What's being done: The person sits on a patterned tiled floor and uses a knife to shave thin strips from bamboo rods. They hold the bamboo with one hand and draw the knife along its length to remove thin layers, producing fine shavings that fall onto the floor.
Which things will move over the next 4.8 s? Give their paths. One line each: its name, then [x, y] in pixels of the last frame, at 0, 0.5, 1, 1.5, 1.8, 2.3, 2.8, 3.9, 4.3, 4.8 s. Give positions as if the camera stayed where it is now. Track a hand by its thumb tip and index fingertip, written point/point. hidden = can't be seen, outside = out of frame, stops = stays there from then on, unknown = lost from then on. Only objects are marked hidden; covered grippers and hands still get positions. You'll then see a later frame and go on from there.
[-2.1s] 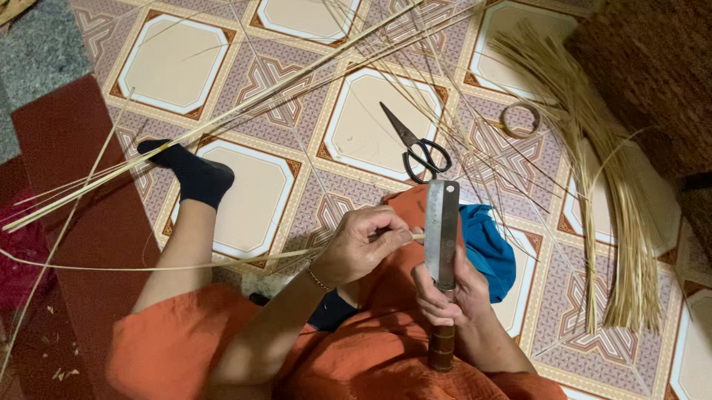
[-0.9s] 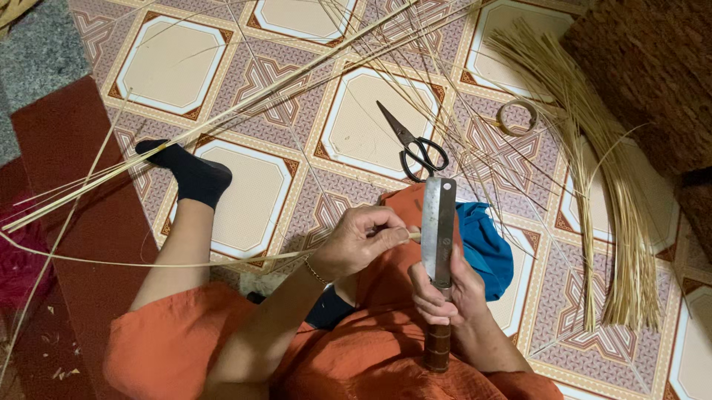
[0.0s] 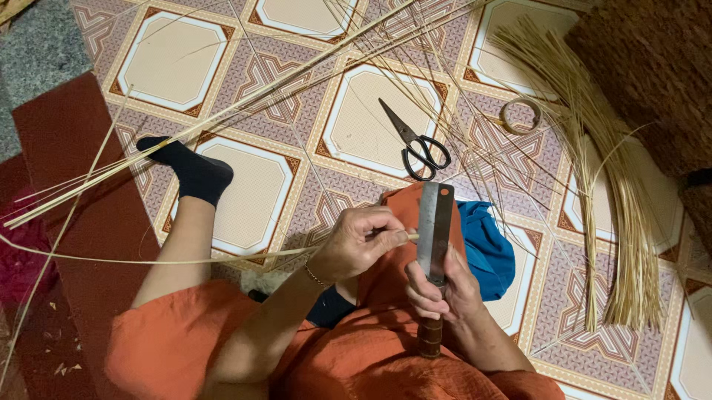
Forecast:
cleaver knife with wooden handle: [432, 268] [427, 265] [426, 268] [418, 265] [413, 258] [418, 265] [411, 269] [398, 255] [399, 259] [392, 255]
long thin bamboo strip: [222, 260] [222, 262] [218, 259] [215, 255] [213, 263] [212, 259] [211, 256] [208, 273] stops
left hand: [406, 236]/[403, 243] [402, 236]/[399, 241] [396, 244]/[392, 250] [390, 245]/[385, 252] [386, 232]/[385, 234] [382, 234]/[379, 241] [381, 238]/[373, 244] [368, 232]/[365, 238] stops
right hand: [454, 248]/[412, 233] [449, 244]/[406, 230] [445, 246]/[402, 238] [435, 243]/[398, 248] [431, 234]/[394, 225] [433, 238]/[396, 246] [426, 243]/[392, 247] [410, 228]/[375, 224] [409, 228]/[375, 231] [403, 226]/[372, 234]

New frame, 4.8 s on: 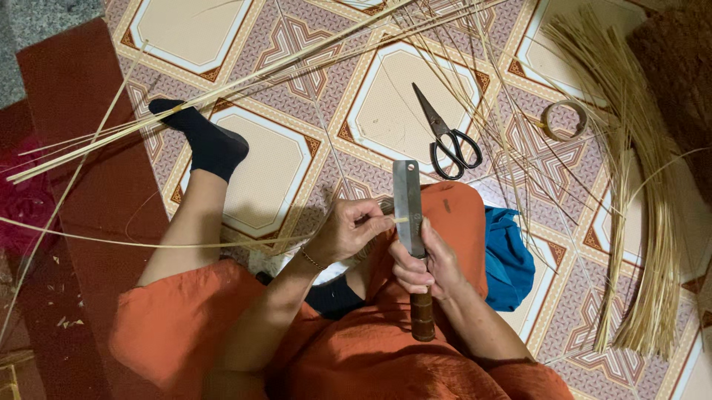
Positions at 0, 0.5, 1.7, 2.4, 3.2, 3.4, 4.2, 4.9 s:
cleaver knife with wooden handle: [414, 248] [408, 227] [410, 217] [411, 311] [471, 363] [483, 373] [444, 196] [447, 160]
long thin bamboo strip: [222, 244] [218, 244] [208, 242] [169, 255] [204, 256] [201, 279] [229, 269] [228, 256]
left hand: [391, 221]/[382, 227] [382, 203]/[366, 204] [362, 193]/[361, 186] [366, 290]/[363, 291] [373, 384]/[362, 377] [371, 387]/[363, 379] [345, 273]/[341, 268] [331, 239]/[332, 242]
right hand: [429, 219]/[396, 224] [421, 203]/[396, 204] [423, 187]/[400, 208] [450, 308]/[395, 308] [498, 362]/[457, 352] [502, 350]/[459, 339] [465, 166]/[424, 167] [466, 130]/[431, 134]

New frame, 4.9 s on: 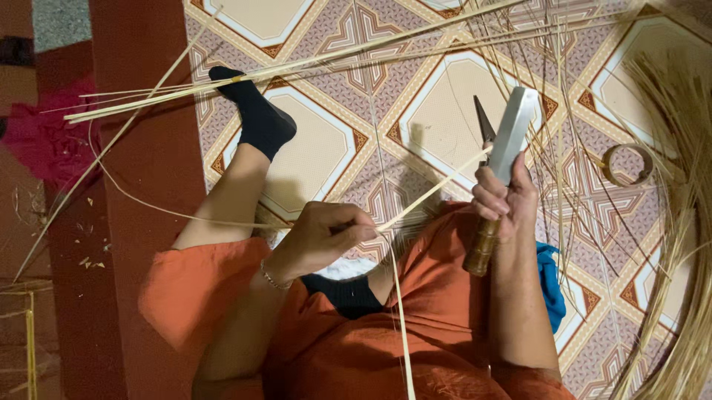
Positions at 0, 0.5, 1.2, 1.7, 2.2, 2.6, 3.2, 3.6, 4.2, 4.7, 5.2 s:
cleaver knife with wooden handle: [500, 179] [550, 176] [411, 206] [422, 173] [425, 167] [418, 175] [405, 227] [415, 245] [437, 283] [452, 190] [461, 146]
long thin bamboo strip: [267, 227] [258, 203] [274, 188] [274, 179] [267, 179] [277, 175] [239, 189] [171, 328] [301, 284] [346, 232] [355, 194]
left hand: [371, 232]/[371, 235] [357, 196]/[359, 198] [365, 188]/[357, 187] [354, 173]/[356, 169] [347, 173]/[349, 170] [353, 152]/[350, 148] [361, 215]/[365, 216] [303, 336]/[306, 332] [278, 268]/[278, 260] [331, 225]/[327, 227] [347, 196]/[345, 197]
right hand: [527, 152]/[489, 148] [582, 164]/[547, 136] [422, 191]/[394, 184] [435, 145]/[412, 152] [430, 137]/[414, 148] [429, 142]/[402, 156] [421, 208]/[386, 223] [443, 294]/[388, 300] [471, 292]/[403, 282] [479, 168]/[434, 157] [480, 113]/[447, 116]

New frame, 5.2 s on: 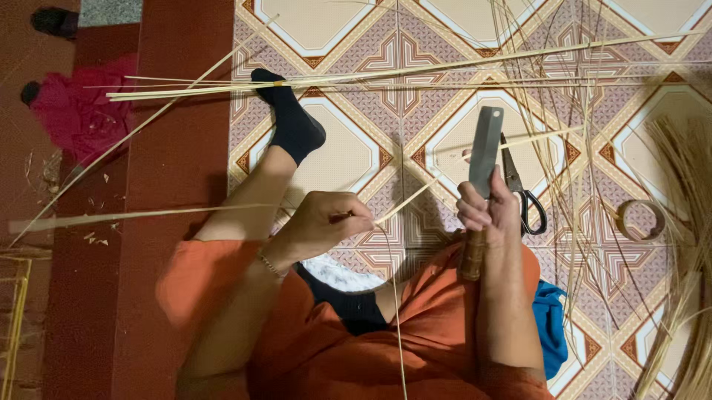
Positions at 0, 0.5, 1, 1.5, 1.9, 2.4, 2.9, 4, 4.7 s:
cleaver knife with wooden handle: [479, 191] [426, 237] [438, 217] [447, 192] [445, 189] [457, 189] [416, 226] hidden [477, 267]
long thin bamboo strip: [376, 223] [396, 214] [389, 203] [383, 190] [380, 188] [373, 185] [399, 194] [490, 390] [428, 260]
left hand: [373, 225]/[370, 226] [392, 216]/[387, 210] [378, 203]/[378, 201] [376, 193]/[376, 193] [374, 189]/[375, 188] [361, 188]/[360, 184] [386, 195]/[388, 192] [327, 346]/[319, 333] [402, 284]/[396, 273]
right hand: [500, 164]/[469, 162] [445, 229]/[408, 211] [455, 194]/[417, 190] [461, 166]/[435, 170] [458, 162]/[434, 165] [477, 165]/[451, 159] [430, 202]/[398, 198] outside [506, 256]/[447, 241]

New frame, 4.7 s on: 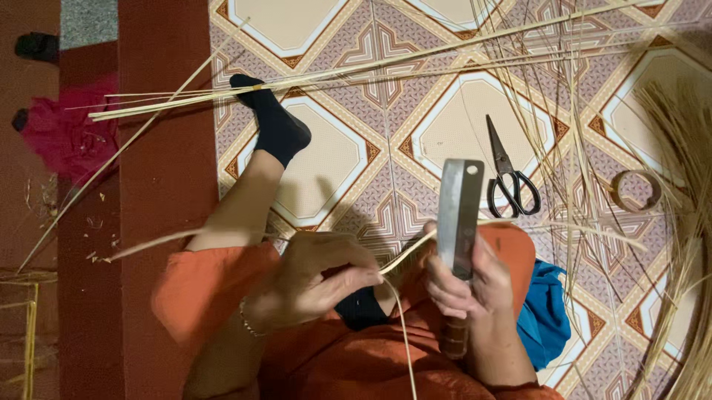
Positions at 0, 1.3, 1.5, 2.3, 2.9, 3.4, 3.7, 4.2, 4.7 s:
cleaver knife with wooden handle: [457, 256] [435, 240] [413, 239] [431, 203] [440, 171] [443, 169] [394, 187] [385, 197] [402, 192]
long thin bamboo strip: [406, 253] [463, 212] [466, 219] [450, 165] [452, 136] [418, 140] [388, 175] [385, 177] [379, 173]
left hand: [380, 280]/[373, 270] [379, 216]/[375, 214] [387, 219]/[378, 219] [366, 198]/[368, 198] [368, 179]/[367, 180] [359, 173]/[359, 176] [368, 176]/[363, 182] [370, 178]/[361, 186] [362, 184]/[352, 192]
right hand: [485, 243]/[427, 232] [455, 227]/[409, 200] [426, 229]/[387, 218] [445, 177]/[418, 177] [449, 143]/[435, 152] [456, 152]/[429, 150] [399, 172]/[383, 179] [390, 180]/[378, 189] [401, 165]/[385, 178]

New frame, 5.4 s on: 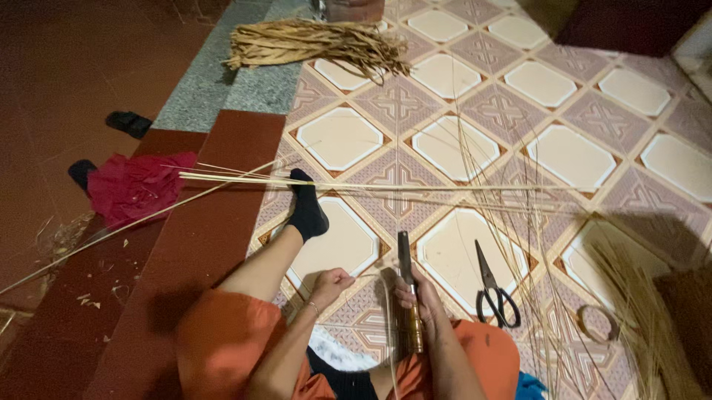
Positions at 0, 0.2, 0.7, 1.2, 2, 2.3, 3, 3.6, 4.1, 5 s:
cleaver knife with wooden handle: [408, 288] [397, 291] [381, 293] [389, 306] [379, 304] [376, 307] [425, 268] [431, 265] [445, 266] [395, 253]
long thin bamboo strip: [384, 259] [416, 244] [382, 266] [390, 258] [392, 198] [309, 206] [345, 245] [363, 260] stops
thin bamboo strip: hidden hidden hidden hidden hidden hidden hidden hidden [393, 199] [369, 232]
left hand: [359, 275]/[355, 281] [362, 276]/[357, 285] [362, 273]/[358, 281] [382, 264]/[382, 268] [358, 210]/[359, 209] [279, 214]/[280, 209] [312, 228]/[309, 225] [366, 235]/[367, 231] [390, 197]/[389, 195] [362, 234]/[358, 236]
right hand: [410, 262]/[399, 273] [395, 267]/[383, 274] [383, 271]/[371, 283] [379, 274]/[370, 283] [373, 283]/[364, 288] [370, 291]/[357, 289] [429, 247]/[418, 246] [436, 248]/[430, 252] [448, 251]/[440, 243] [390, 237]/[388, 235]

